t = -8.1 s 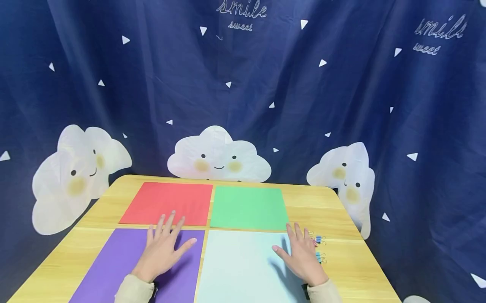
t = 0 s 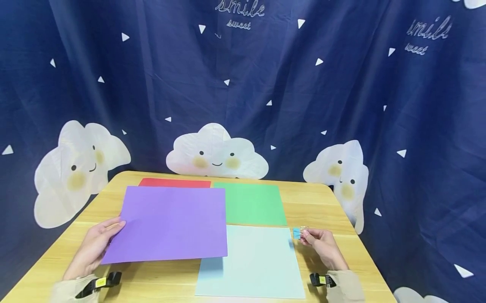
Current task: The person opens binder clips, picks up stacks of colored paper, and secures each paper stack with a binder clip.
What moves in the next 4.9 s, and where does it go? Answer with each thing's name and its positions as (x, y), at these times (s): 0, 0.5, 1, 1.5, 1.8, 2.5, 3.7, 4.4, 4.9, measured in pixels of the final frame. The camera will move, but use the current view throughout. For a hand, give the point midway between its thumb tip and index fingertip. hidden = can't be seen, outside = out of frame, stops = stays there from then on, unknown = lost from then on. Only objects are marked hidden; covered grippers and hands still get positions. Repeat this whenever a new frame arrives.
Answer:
purple paper stack: (170, 221) (179, 222) (186, 222) (191, 223) (195, 224) (200, 226) (206, 226) (207, 226) (212, 227)
turquoise binder clip: (297, 233) (289, 232) (284, 229) (278, 228) (275, 228) (269, 226) (263, 221) stops
left hand: (122, 222) (132, 221) (139, 221) (146, 222) (150, 223) (155, 224) (160, 224) (164, 224) (168, 225)
right hand: (302, 234) (294, 231) (288, 230) (282, 229) (279, 228) (273, 226) (267, 222) stops

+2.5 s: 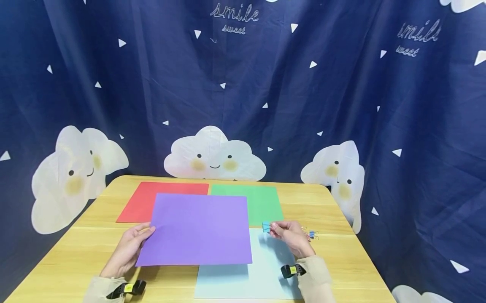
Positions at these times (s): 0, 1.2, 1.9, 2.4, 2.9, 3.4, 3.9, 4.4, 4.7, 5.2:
purple paper stack: (197, 228) (204, 228) (205, 228) (210, 229) stops
turquoise binder clip: (267, 227) (260, 222) (258, 222) stops
left hand: (153, 227) (158, 227) (161, 227) (166, 228) (167, 227) (167, 228) (166, 228) (168, 229) (168, 228) (164, 226)
right hand: (270, 227) (264, 223) (262, 223) (261, 222) (261, 222) (261, 220) (258, 219) (255, 221) (253, 224) (253, 224)

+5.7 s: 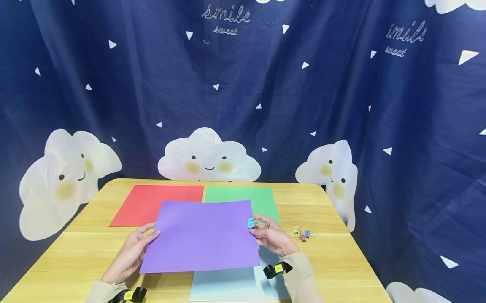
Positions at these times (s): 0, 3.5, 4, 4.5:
purple paper stack: (203, 236) (141, 273) (137, 276) (136, 277)
turquoise binder clip: (251, 222) (197, 253) (194, 257) (192, 258)
right hand: (248, 225) (194, 258) (191, 262) (189, 261)

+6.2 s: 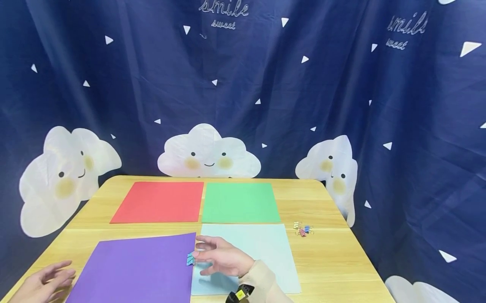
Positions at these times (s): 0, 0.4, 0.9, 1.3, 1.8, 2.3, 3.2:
left hand: (69, 268) (87, 257) (106, 243) (110, 227) (115, 211) (122, 208) (130, 216)
right hand: (192, 247) (201, 247) (229, 237) (267, 223) (295, 221) (305, 227) (309, 228)

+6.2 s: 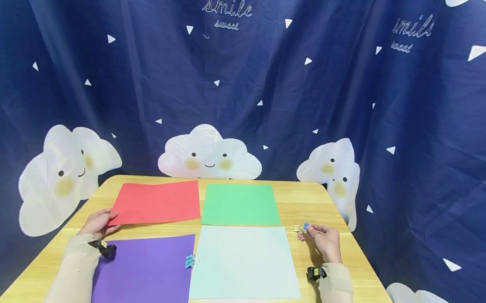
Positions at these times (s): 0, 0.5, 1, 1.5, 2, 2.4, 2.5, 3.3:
red paper stack: hidden hidden (156, 198) (159, 196) (168, 195) (173, 197) (174, 198) (187, 204)
small blue binder clip: (306, 226) (306, 226) (307, 222) (305, 220) (303, 219) (301, 219) (301, 219) (297, 220)
right hand: (309, 229) (309, 229) (309, 226) (308, 224) (306, 223) (304, 223) (304, 223) (300, 223)

